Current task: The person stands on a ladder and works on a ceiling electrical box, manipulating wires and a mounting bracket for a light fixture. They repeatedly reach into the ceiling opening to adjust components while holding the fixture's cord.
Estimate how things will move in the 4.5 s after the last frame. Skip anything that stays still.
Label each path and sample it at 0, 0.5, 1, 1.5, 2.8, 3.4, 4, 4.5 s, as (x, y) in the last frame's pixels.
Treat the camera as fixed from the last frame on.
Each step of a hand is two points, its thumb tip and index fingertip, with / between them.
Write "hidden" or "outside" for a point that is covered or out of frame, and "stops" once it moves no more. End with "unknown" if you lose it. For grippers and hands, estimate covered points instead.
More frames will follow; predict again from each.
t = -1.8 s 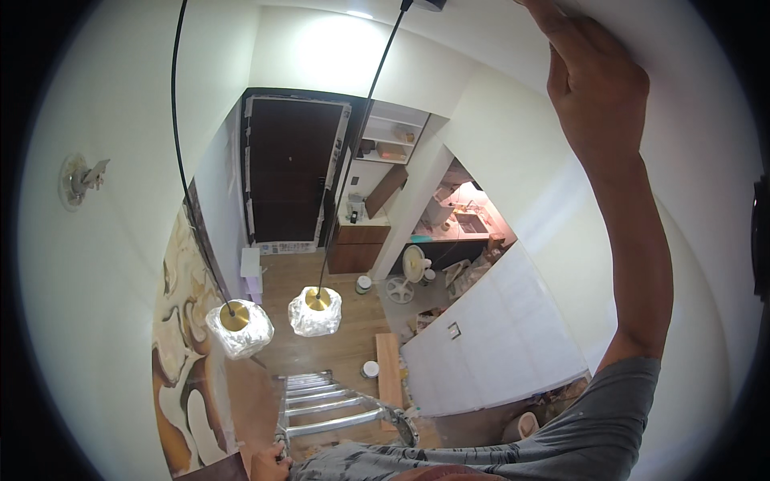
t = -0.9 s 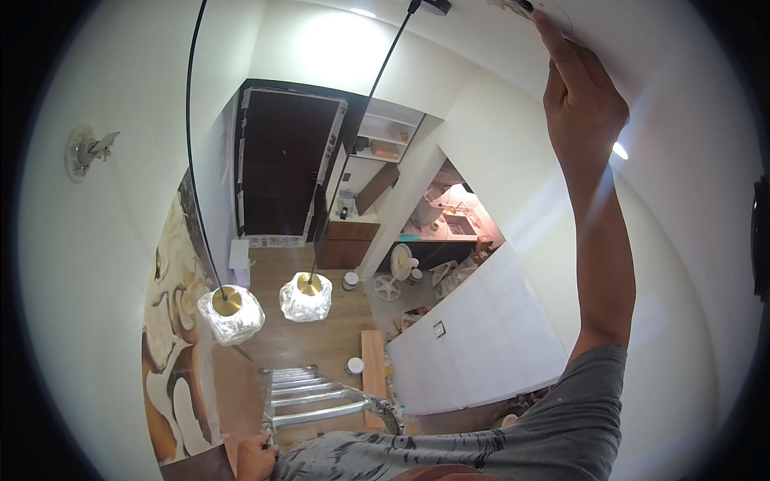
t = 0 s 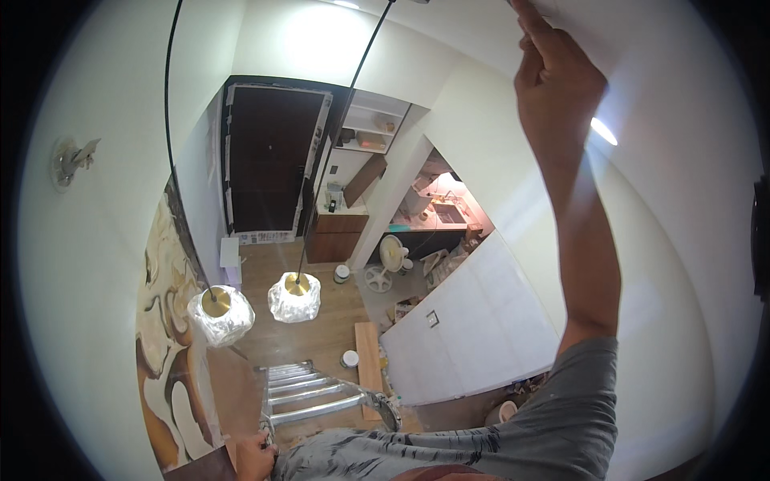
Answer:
small dark scraper blade: outside outside (518, 1) (525, 4) hidden (500, 120) (339, 364) (327, 381)
left hand: (276, 451)/(265, 434) (275, 450)/(263, 432) (275, 451)/(264, 436) (271, 445)/(268, 439) (274, 449)/(267, 439) (438, 109)/(418, 105) outside/(465, 2) outside
right hand: (537, 37)/outside (545, 40)/(522, 6) (547, 41)/(517, 8) (560, 40)/(539, 11) (539, 41)/(523, 6) (497, 156)/(504, 134) (349, 369)/(344, 361) (338, 386)/(333, 379)

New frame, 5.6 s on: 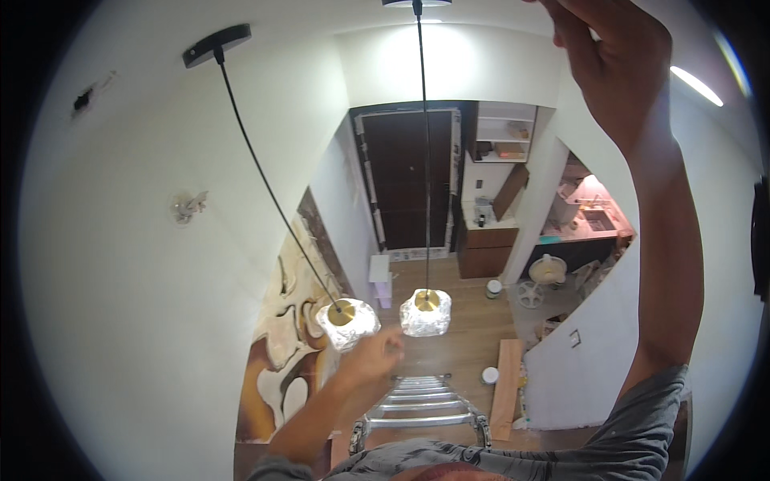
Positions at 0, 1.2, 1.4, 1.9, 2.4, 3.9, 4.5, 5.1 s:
left hand: (402, 350)/(405, 340) (391, 431)/(389, 421) stops
right hand: outside outside outside (528, 4)/outside outside outside outside outside

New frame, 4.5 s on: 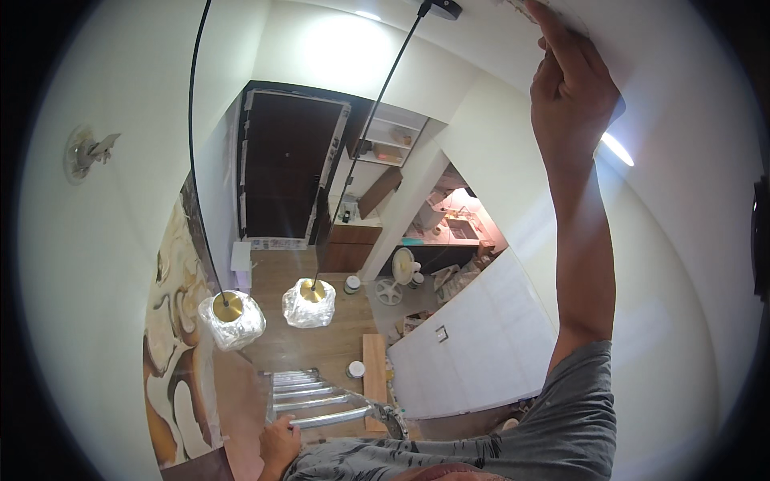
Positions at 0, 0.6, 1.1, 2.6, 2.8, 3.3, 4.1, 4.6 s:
right hand: (557, 37)/(537, 7) (534, 48)/(522, 15) (563, 63)/(548, 26) (564, 54)/(545, 21) (574, 64)/(549, 27) (571, 54)/(546, 22) (565, 61)/(552, 28) (571, 58)/(550, 24)

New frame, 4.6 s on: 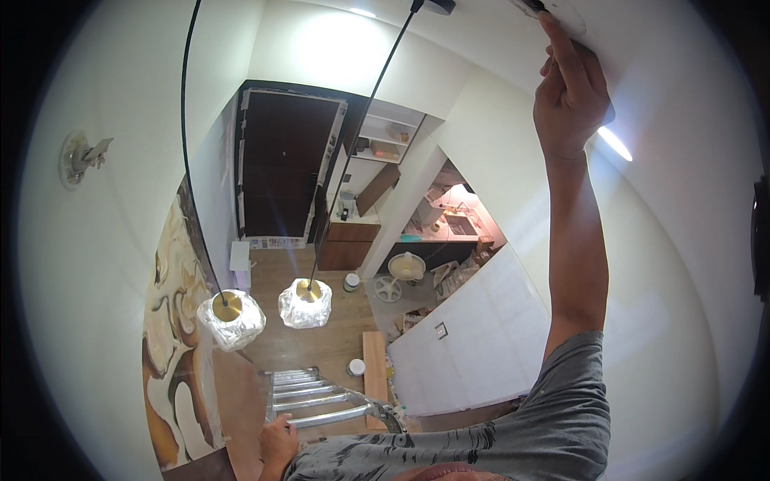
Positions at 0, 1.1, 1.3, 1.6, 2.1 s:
small dark scraper blade: (535, 6) (388, 337) (371, 363) (353, 379) (408, 304)
left hand: (294, 428)/(289, 418) (478, 14)/(456, 23) outside outside (385, 101)/(351, 118)
right hand: (565, 53)/(544, 19) (401, 346)/(394, 341) (381, 370)/(378, 366) (363, 385)/(361, 385) (410, 305)/(408, 307)

